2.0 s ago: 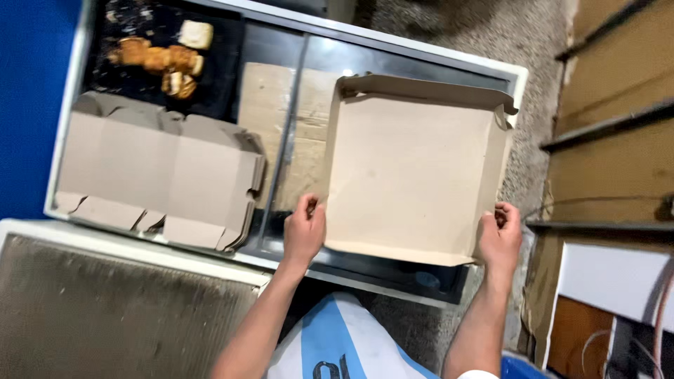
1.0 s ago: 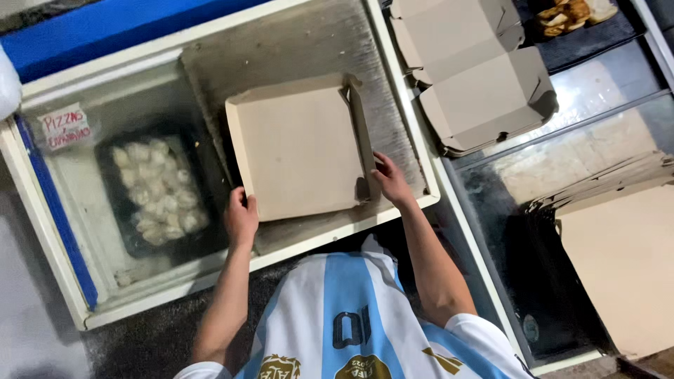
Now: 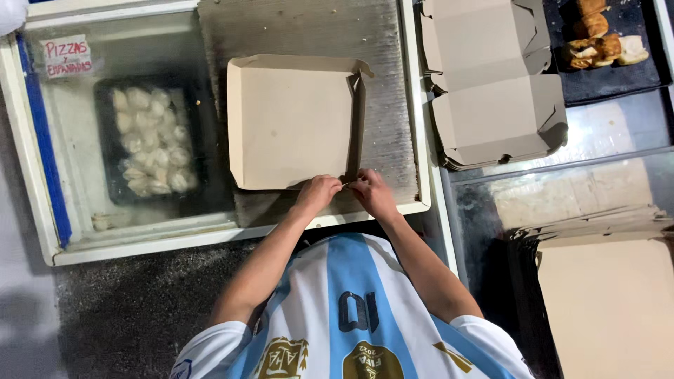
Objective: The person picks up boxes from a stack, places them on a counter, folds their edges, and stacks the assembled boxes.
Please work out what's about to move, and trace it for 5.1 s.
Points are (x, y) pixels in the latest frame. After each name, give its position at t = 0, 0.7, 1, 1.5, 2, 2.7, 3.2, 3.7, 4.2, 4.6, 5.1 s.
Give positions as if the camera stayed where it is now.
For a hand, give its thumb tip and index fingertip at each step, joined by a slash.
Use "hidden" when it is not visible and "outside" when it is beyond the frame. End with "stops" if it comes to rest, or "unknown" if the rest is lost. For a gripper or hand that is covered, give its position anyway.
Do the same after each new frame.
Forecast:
brown cardboard pizza box tray: (297, 123) (296, 122) (296, 122) (317, 117) (331, 112) (333, 110) (329, 107) (332, 103) (344, 112) (346, 119) (305, 116)
left hand: (342, 187)/(342, 187) (322, 195)/(324, 184) (271, 196)/(276, 184) (289, 192)/(287, 190) (311, 193)/(303, 189) (317, 190)/(310, 188) (327, 191)/(320, 188) (289, 166)/(292, 161) (323, 184)/(326, 184) (306, 195)/(305, 179) (305, 192)/(299, 188)
right hand: (354, 190)/(352, 187) (359, 192)/(358, 186) (352, 195)/(346, 184) (370, 174)/(363, 164) (324, 204)/(325, 201) (328, 200)/(332, 199) (335, 198)/(337, 193) (346, 198)/(343, 193) (335, 197)/(327, 180) (349, 189)/(345, 187) (339, 187)/(337, 183)

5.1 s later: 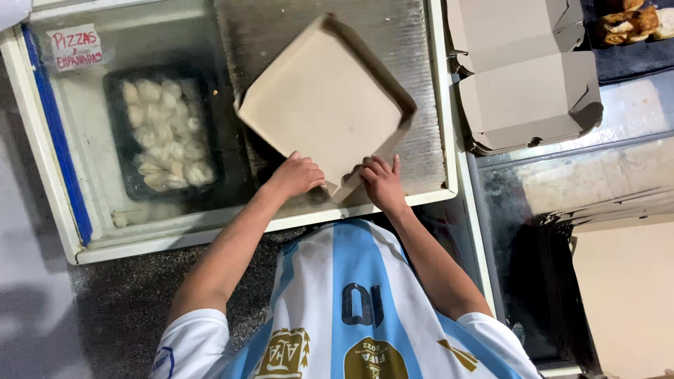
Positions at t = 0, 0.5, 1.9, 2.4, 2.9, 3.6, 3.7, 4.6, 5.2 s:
brown cardboard pizza box tray: (325, 105) (308, 103) (315, 108) (336, 106) (335, 101) (322, 98) (324, 98) (317, 116) (195, 132)
left hand: (327, 184)/(319, 180) (324, 185)/(322, 184) (297, 179)/(300, 177) (304, 199)/(307, 183) (325, 187)/(318, 184) (324, 184)/(318, 182) (318, 185)/(317, 176) (261, 156)/(245, 150) (152, 193)/(149, 196)
right hand: (362, 178)/(360, 174) (341, 202)/(343, 197) (361, 173)/(356, 164) (370, 171)/(367, 166) (333, 199)/(332, 192) (339, 188)/(335, 179) (343, 190)/(340, 178) (361, 173)/(370, 162) (263, 161)/(272, 147)

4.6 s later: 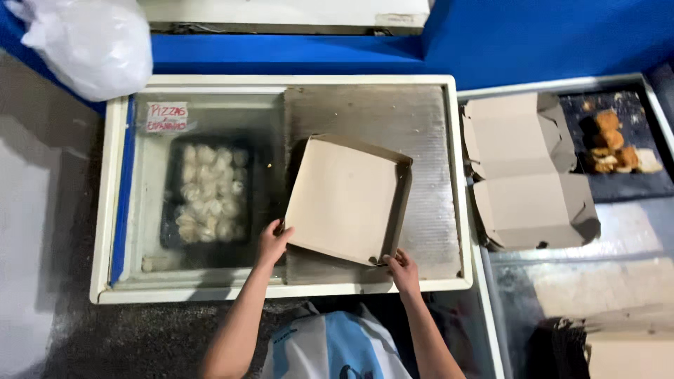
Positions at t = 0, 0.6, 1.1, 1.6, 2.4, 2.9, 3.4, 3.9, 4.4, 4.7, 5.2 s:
brown cardboard pizza box tray: (347, 200) (244, 199) (233, 185) (223, 185) (224, 184) (224, 186) (214, 185) stops
brown cardboard pizza box tray with holes: (634, 358) (634, 358) (634, 358) (634, 358) (634, 358) (634, 358) (634, 358) (634, 358) (634, 358) (634, 358) outside
left hand: (297, 229)/(281, 221) (192, 248)/(185, 250) (188, 246)/(186, 244) (177, 271)/(178, 258) (167, 271)/(170, 254) (169, 268)/(167, 252) (211, 286)/(211, 278) (340, 350)/(335, 349) outside (533, 372)/(528, 368) (611, 352)/(613, 332)
right hand: (381, 256)/(390, 247) (296, 233)/(304, 222) (236, 236)/(243, 210) (197, 273)/(197, 262) (185, 263)/(182, 260) (185, 265)/(187, 252) (306, 310)/(306, 304) outside outside outside outside

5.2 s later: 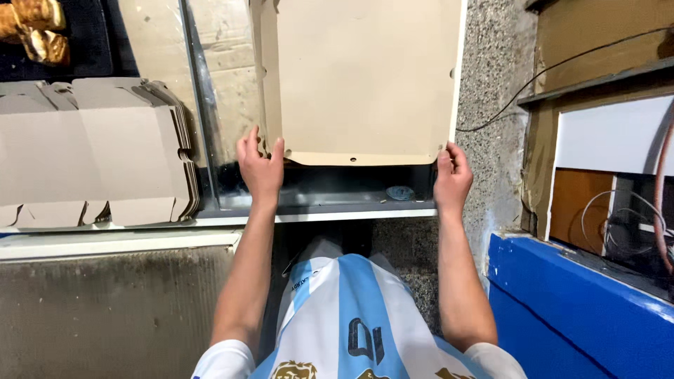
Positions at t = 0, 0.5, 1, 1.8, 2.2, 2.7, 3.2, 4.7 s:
brown cardboard pizza box tray with holes: (360, 72) (358, 68) (371, 71) (409, 97) (296, 181) (167, 349) (135, 378) outside
left hand: (276, 140)/(256, 127) (274, 133)/(264, 120) (273, 137)/(267, 127) (306, 157)/(297, 144) (245, 273)/(220, 260) outside outside (207, 337)/(207, 332)
right hand: (443, 151)/(447, 144) (440, 136)/(443, 129) (458, 146)/(458, 138) (489, 175)/(490, 168) (408, 220)/(406, 208) (238, 309)/(229, 302) (201, 334)/(191, 330) (185, 329)/(182, 335)

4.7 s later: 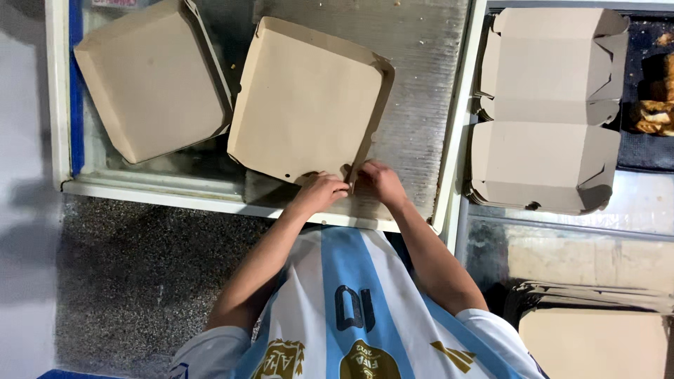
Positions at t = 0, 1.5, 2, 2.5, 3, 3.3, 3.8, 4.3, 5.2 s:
brown cardboard pizza box tray with holes: (310, 103) (302, 96) (304, 97) (304, 98) (324, 100) (332, 97) (335, 100) (340, 98) (341, 96)
left hand: (347, 192)/(348, 189) (343, 183)/(335, 171) (345, 176)/(337, 170) (339, 186)/(329, 175) (309, 177)/(313, 173) (336, 190)/(339, 176) (311, 195)/(306, 189) (316, 185)/(312, 187) (309, 186)/(309, 166)
right hand: (363, 176)/(357, 171) (348, 172)/(344, 160) (347, 176)/(340, 164) (348, 179)/(347, 168) (397, 160)/(391, 149) (348, 187)/(346, 179) (323, 198)/(322, 188) (327, 188)/(328, 184) (335, 189)/(334, 183)

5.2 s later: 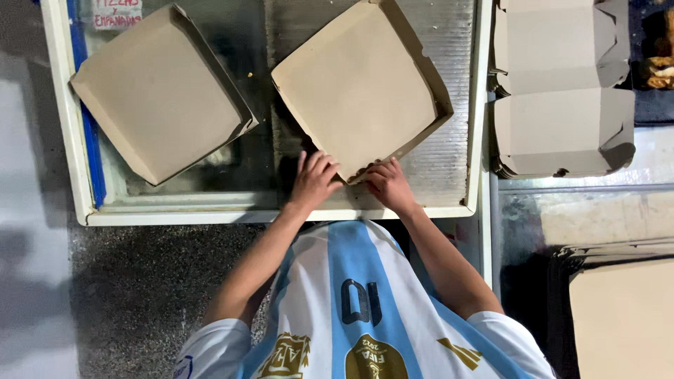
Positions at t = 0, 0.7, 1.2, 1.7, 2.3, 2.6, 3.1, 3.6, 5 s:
brown cardboard pizza box tray with holes: (362, 89) (377, 84) (381, 89) (389, 89) (392, 89) (393, 88) (393, 87) (397, 86) (390, 88)
left hand: (340, 184)/(339, 164) (337, 166)/(338, 153) (326, 157)/(327, 152) (326, 167)/(326, 165) (336, 157)/(336, 156) (338, 158)/(339, 159) (338, 161)/(338, 160) (348, 160)/(346, 158) (337, 163)/(347, 147)
right hand: (365, 183)/(364, 178) (380, 178)/(377, 170) (395, 169)/(391, 158) (353, 164)/(351, 159) (358, 166)/(354, 159) (356, 164)/(354, 160) (359, 162)/(354, 156) (359, 164)/(355, 157) (429, 154)/(427, 155)

